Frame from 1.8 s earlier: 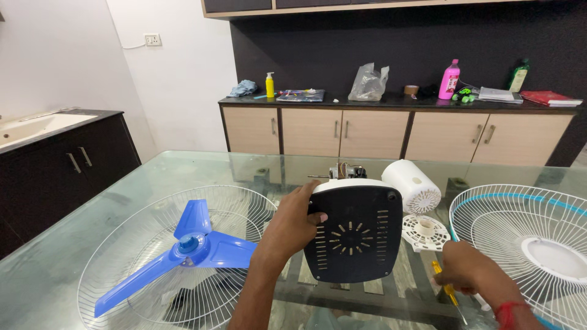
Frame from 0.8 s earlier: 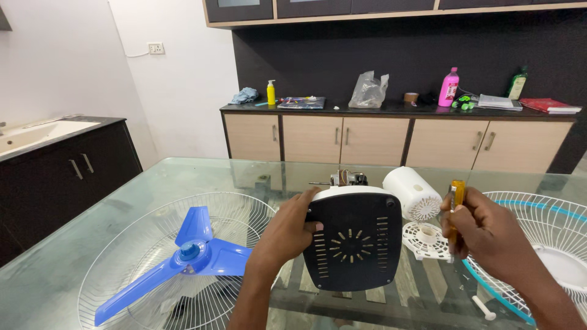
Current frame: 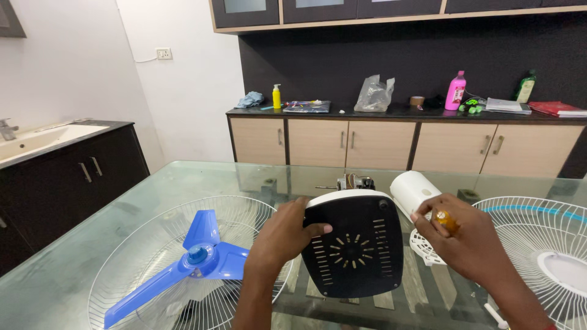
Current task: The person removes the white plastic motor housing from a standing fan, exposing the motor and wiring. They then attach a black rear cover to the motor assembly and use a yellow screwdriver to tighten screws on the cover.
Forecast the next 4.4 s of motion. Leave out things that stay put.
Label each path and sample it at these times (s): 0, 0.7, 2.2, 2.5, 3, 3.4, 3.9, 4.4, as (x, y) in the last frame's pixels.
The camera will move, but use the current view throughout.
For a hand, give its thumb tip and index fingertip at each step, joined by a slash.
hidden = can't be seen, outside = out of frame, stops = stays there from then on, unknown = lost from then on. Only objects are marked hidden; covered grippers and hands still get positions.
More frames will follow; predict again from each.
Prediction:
yellow screwdriver: (442, 219) (409, 221) (395, 247) (390, 252) (389, 248) (392, 243) (394, 238) (388, 237)
left hand: (331, 227)/(311, 214) (374, 220)/(357, 186) (370, 209)/(348, 184) stops
right hand: (408, 221)/(419, 218) (387, 218)/(398, 213) (384, 243)/(395, 237) (381, 245)/(388, 242) (380, 243)/(388, 242) (378, 235)/(390, 232) (375, 233)/(389, 221) (372, 235)/(380, 219)

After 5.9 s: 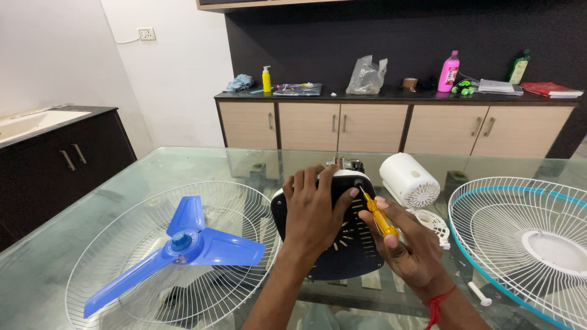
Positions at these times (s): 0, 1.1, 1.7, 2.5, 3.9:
right hand: (377, 228)/(380, 203) (373, 224)/(378, 228) (370, 226)/(376, 228) (371, 236)/(370, 218) (375, 229)/(375, 214)

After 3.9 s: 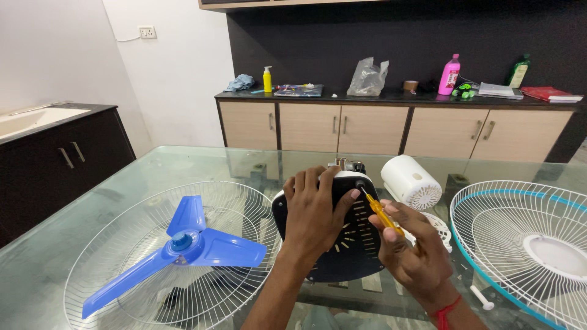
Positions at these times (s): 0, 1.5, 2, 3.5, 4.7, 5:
right hand: (378, 232)/(378, 216) (380, 237)/(381, 217) (375, 241)/(377, 235) (378, 233)/(382, 225) (383, 229)/(387, 232) (370, 227)/(391, 230)

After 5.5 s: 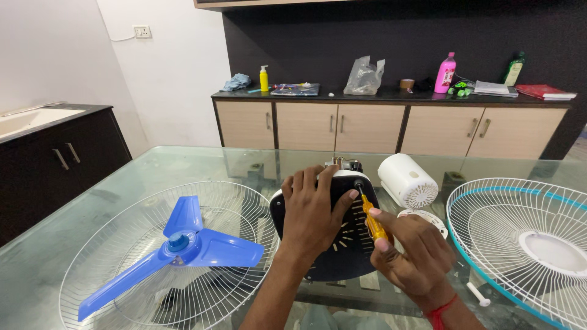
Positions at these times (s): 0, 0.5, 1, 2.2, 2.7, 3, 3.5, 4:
right hand: (377, 228)/(373, 225) (368, 228)/(384, 228) (373, 232)/(376, 231) (366, 229)/(385, 229) (382, 231)/(387, 233) (369, 227)/(393, 231) (381, 227)/(386, 229) (367, 228)/(389, 229)

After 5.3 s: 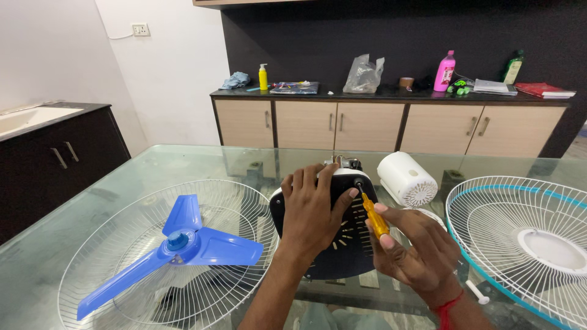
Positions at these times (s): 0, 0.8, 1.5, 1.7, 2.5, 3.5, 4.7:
right hand: (370, 227)/(383, 230) (374, 227)/(386, 232) (383, 226)/(388, 230) (369, 226)/(388, 233) (368, 225)/(391, 229) (378, 230)/(379, 229) (364, 231)/(384, 232)

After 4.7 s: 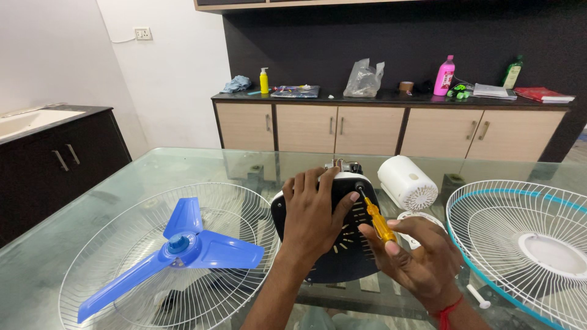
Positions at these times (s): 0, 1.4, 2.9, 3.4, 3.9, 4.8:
right hand: (364, 235)/(384, 236) (366, 237)/(385, 236) (377, 227)/(388, 232) (371, 229)/(383, 233) (371, 221)/(389, 224) (374, 236)/(369, 236)

